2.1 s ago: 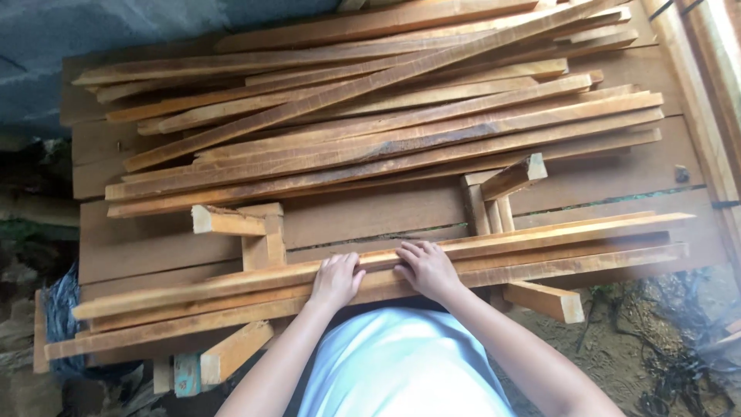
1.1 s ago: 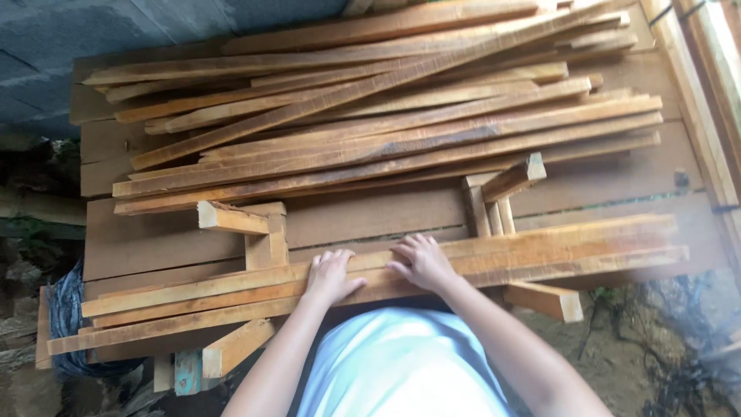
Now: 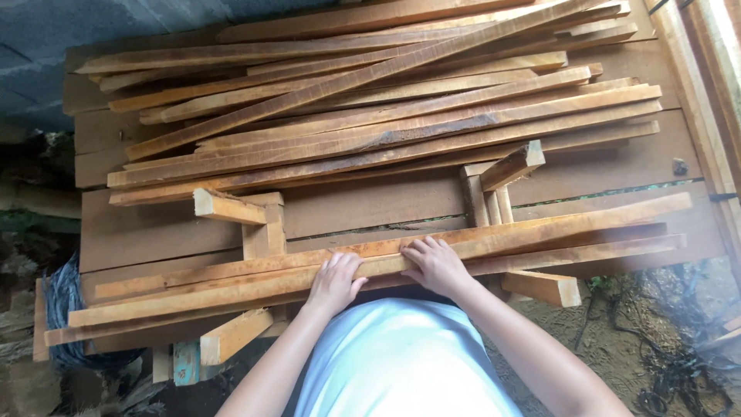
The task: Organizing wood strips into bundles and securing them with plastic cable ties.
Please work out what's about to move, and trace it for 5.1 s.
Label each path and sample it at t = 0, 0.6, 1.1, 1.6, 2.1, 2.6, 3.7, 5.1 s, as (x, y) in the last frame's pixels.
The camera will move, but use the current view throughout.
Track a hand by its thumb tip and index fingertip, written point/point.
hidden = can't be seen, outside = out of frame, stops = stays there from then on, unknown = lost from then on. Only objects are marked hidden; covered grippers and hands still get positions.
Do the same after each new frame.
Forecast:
pale yellow wood strip: (382, 265) (385, 282) (385, 278) (382, 276) (380, 276) (385, 270) stops
dark brown wood strip: (365, 76) (365, 76) (365, 76) (365, 76) (365, 76) (365, 76) (372, 31) (384, 231)
left hand: (362, 280)/(362, 262) (364, 297)/(363, 279) (361, 294)/(360, 275) (362, 292)/(363, 273) (372, 290)/(370, 272) (371, 255)/(363, 261) (314, 109)/(309, 87) (348, 253)/(346, 238)
right hand: (405, 273)/(405, 250) (413, 292)/(413, 269) (400, 288)/(401, 267) (402, 285)/(400, 267) (370, 247)/(382, 233) (372, 244)/(387, 243) (417, 81)/(415, 62) (405, 246)/(408, 228)

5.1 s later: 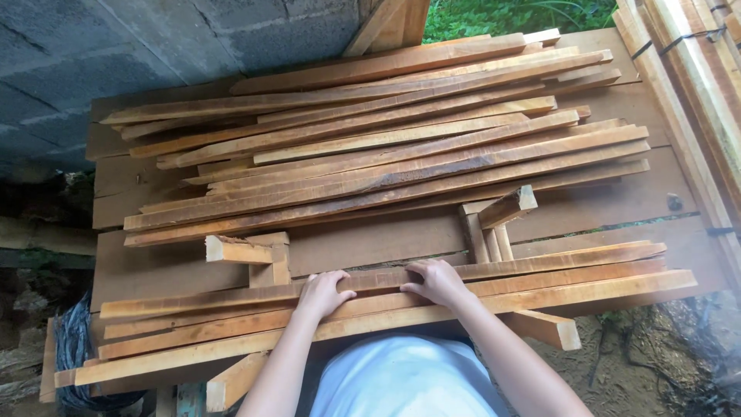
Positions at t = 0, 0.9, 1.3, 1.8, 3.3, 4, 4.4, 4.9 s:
dark brown wood strip: (382, 280) (379, 289) (374, 278) (374, 283) (377, 298) stops
left hand: (349, 295)/(347, 280) (360, 308)/(348, 292) (358, 294)/(353, 279) (365, 302)/(352, 279) (368, 329)/(354, 294) (371, 331)/(365, 291) (386, 322)/(366, 299) (375, 183)/(370, 187)
right hand: (405, 289)/(407, 270) (403, 297)/(410, 280) (397, 289)/(398, 274) (394, 286)/(395, 272) (385, 323)/(393, 287) (383, 275)/(387, 271) (370, 285)/(388, 283) (386, 174)/(391, 168)

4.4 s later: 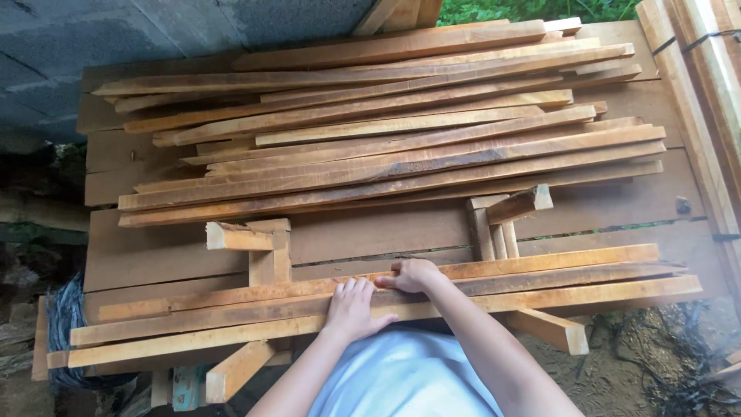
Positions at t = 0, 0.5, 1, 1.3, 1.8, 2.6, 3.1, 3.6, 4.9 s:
orange wood strip: (375, 90) (375, 90) (383, 93) (375, 109) (387, 179) (370, 246) (375, 266) (380, 277) (378, 280)
left hand: (392, 319)/(371, 295) (384, 176)/(378, 179) (347, 116)/(334, 101) (334, 129)/(333, 111) (342, 200)/(332, 180) (344, 258)/(345, 241) (360, 275)/(349, 263) (370, 285)/(348, 279) (367, 284)/(361, 273)
right hand: (376, 281)/(394, 278) (395, 166)/(401, 160) (410, 98)/(423, 78) (423, 114)/(423, 95) (440, 185)/(442, 156) (409, 253)/(408, 234) (405, 264)/(410, 255) (407, 276)/(420, 269) (401, 283)/(404, 271)

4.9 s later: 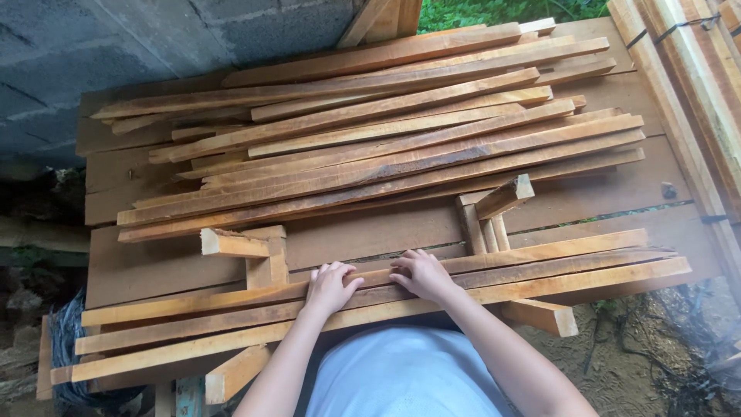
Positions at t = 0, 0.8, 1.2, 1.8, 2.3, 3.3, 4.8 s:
dark brown wood strip: (377, 295) (377, 295) (377, 295) (377, 295) (377, 295) (377, 295) (378, 248)
left hand: (360, 282)/(353, 273) (352, 274)/(349, 277) (357, 281)/(352, 277) (356, 286)/(352, 282) (358, 283)/(354, 269) (385, 318)/(370, 289) (378, 283)/(373, 273)
right hand: (392, 279)/(395, 268) (390, 274)/(393, 267) (389, 277)/(398, 270) (383, 286)/(402, 275) (387, 281)/(390, 266) (365, 272)/(390, 275) (383, 247)/(385, 244)

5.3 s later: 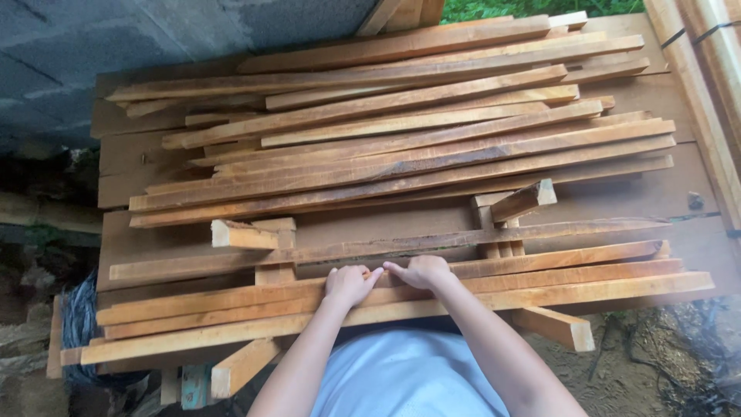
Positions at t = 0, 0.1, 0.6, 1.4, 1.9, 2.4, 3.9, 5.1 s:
long pointed wood strip: (373, 79) (373, 79) (373, 79) (379, 90) (391, 146) (398, 284) (407, 291) (402, 285)
left hand: (379, 269)/(369, 280) (378, 268)/(369, 281) (384, 184)/(384, 185) (331, 110)/(324, 92) (346, 162)/(341, 149) (356, 303)/(352, 285) (371, 307)/(359, 297) (384, 323)/(371, 280)
right hand: (383, 263)/(415, 276) (383, 264)/(415, 278) (401, 162)/(401, 160) (420, 93)/(424, 72) (453, 149)/(465, 135) (450, 290)/(453, 270) (425, 307)/(443, 294) (420, 294)/(423, 273)

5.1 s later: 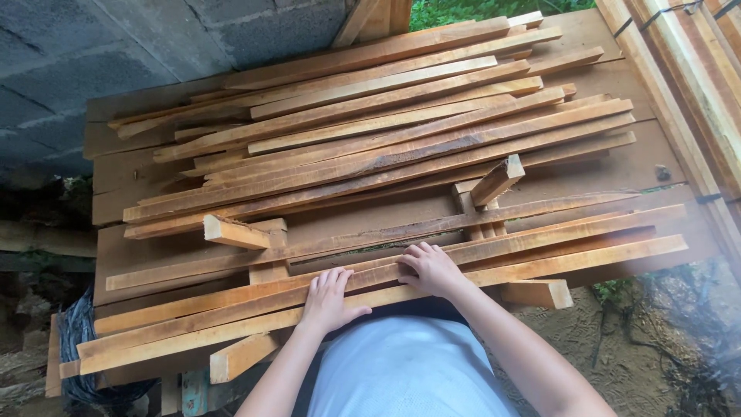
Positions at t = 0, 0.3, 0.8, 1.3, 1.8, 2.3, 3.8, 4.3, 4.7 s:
long pointed wood strip: (382, 275) (383, 277) (379, 269) (387, 277) (381, 280) (379, 278) (384, 292) (379, 294) (380, 296)
left hand: (367, 312)/(352, 272) (369, 317)/(355, 270) (357, 286)/(350, 270) (355, 293)/(349, 277) (355, 312)/(352, 278) (357, 310)/(355, 292) (352, 313)/(350, 292) (353, 313)/(348, 292) (353, 317)/(348, 298)
right hand: (400, 281)/(402, 261) (404, 266)/(410, 263) (399, 277)/(400, 256) (399, 283)/(403, 262) (403, 302)/(400, 258) (402, 300)/(396, 279) (410, 296)/(409, 273) (412, 298)/(410, 277) (415, 303)/(416, 282)

